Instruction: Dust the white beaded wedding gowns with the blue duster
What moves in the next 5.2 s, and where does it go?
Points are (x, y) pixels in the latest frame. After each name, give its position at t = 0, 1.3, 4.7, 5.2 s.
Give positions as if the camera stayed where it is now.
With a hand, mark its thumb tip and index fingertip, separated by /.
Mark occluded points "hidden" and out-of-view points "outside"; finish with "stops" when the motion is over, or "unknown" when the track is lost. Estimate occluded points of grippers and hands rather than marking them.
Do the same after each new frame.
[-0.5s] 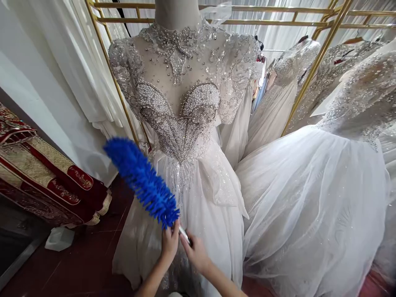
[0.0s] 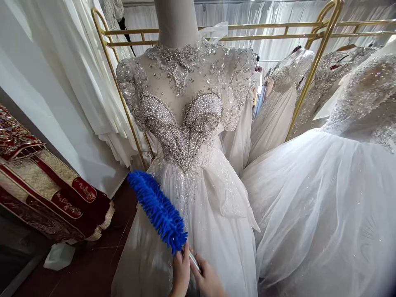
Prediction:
blue microfiber duster: (161, 214) (178, 238) (169, 171) (170, 170)
left hand: (188, 238)/(191, 244) (212, 245)/(207, 247) unknown
right hand: (191, 255)/(188, 261) (225, 267)/(231, 274) (219, 229)/(218, 232) (223, 227)/(221, 229)

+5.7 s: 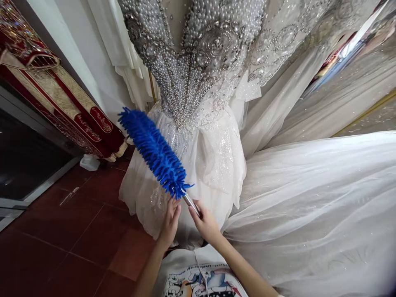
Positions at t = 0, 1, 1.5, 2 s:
blue microfiber duster: (156, 155) (161, 134) (167, 97) (163, 101)
left hand: (175, 201)/(175, 192) (189, 155)/(191, 158) (204, 133)/(205, 136) (225, 146)/(225, 149)
right hand: (192, 205)/(190, 201) (201, 177)/(199, 175) (223, 157)/(218, 156) (243, 167)/(238, 169)

